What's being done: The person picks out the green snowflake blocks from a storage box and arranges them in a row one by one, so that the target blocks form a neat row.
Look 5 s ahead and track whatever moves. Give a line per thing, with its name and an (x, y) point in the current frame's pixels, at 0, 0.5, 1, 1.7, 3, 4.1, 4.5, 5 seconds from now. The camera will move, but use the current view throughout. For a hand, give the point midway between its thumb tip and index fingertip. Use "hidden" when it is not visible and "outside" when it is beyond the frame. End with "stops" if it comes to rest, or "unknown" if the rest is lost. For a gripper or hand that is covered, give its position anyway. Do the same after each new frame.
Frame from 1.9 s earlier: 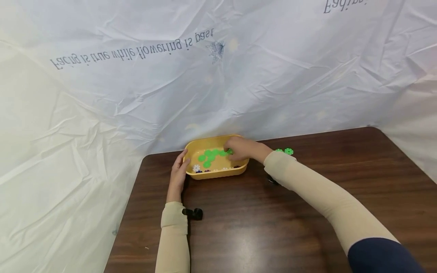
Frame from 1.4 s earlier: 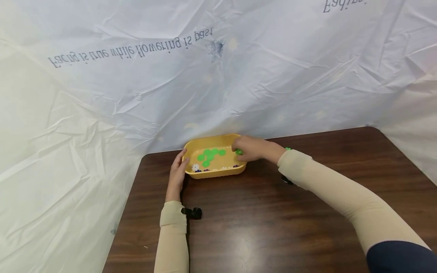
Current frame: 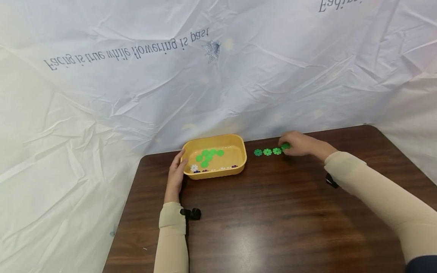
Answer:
light green snowflake block: (285, 146) (298, 147) stops
light green snowflake block: (220, 152) (220, 152) (220, 152) (220, 152) (224, 155) (250, 147) (267, 146) (289, 141)
right hand: (284, 149) (297, 149) (297, 152) (230, 151) (222, 157) (246, 149) (264, 148) (287, 143)

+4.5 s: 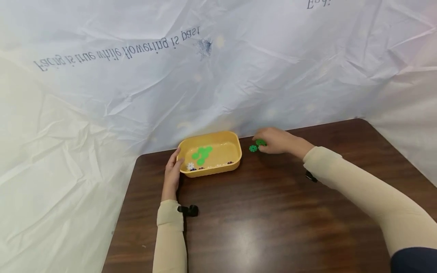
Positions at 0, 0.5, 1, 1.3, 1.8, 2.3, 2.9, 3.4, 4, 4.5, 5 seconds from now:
light green snowflake block: (261, 142) (283, 137) (299, 138) (300, 141) stops
light green snowflake block: (201, 162) (201, 162) (201, 162) (201, 162) (201, 162) (201, 162) (201, 162) (206, 161) (210, 159) (218, 151) (228, 149)
right hand: (258, 145) (280, 139) (299, 140) (299, 144) (298, 143) (256, 133) (207, 156) (215, 160) (215, 160) (215, 156) (227, 154)

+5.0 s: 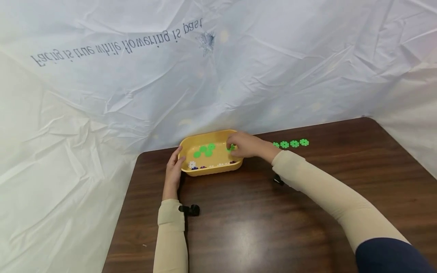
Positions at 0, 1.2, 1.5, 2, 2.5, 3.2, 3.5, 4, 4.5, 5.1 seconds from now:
light green snowflake block: (231, 148) (264, 147) (265, 148) (265, 152) (265, 153) (264, 156) stops
light green snowflake block: (208, 154) (208, 154) (208, 154) (208, 154) (208, 154) (208, 154) (208, 154) (210, 155) (214, 160) (215, 160)
right hand: (230, 153) (262, 150) (266, 152) (266, 155) (265, 156) (237, 145) (219, 152) (214, 158) (220, 162) (218, 161)

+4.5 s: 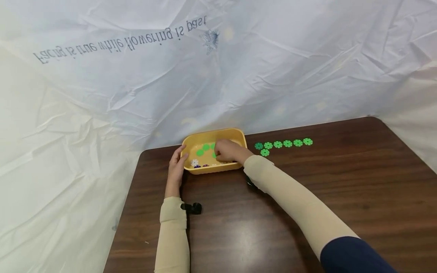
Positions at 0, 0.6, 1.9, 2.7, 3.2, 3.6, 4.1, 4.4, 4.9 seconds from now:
light green snowflake block: (215, 155) (216, 156) (235, 145) (254, 142) (268, 144) (275, 148) (275, 151) stops
right hand: (221, 158) (219, 157) (232, 150) (252, 146) (266, 148) (272, 151) (274, 153) (274, 154) (274, 148)

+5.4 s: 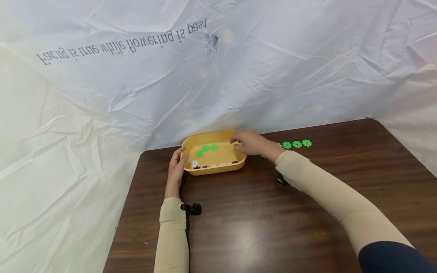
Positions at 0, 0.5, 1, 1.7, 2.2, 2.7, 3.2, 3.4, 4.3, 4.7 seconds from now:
light green snowflake block: (214, 148) (213, 148) (216, 155) (216, 154) (216, 152) (223, 151) (236, 145) (245, 143) (281, 147) (283, 149)
right hand: (234, 146) (215, 152) (218, 160) (220, 157) (212, 152) (218, 152) (233, 148) (242, 146) (277, 148) (282, 150)

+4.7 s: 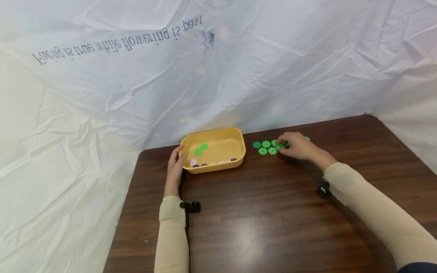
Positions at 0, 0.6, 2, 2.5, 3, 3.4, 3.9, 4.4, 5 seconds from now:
light green snowflake block: (204, 146) (204, 146) (203, 147) (205, 150) (211, 153) (211, 152) (211, 152) (214, 149) (218, 145)
right hand: (280, 148) (283, 151) (206, 151) (208, 152) (216, 156) (216, 157) (215, 155) (206, 148) (214, 148)

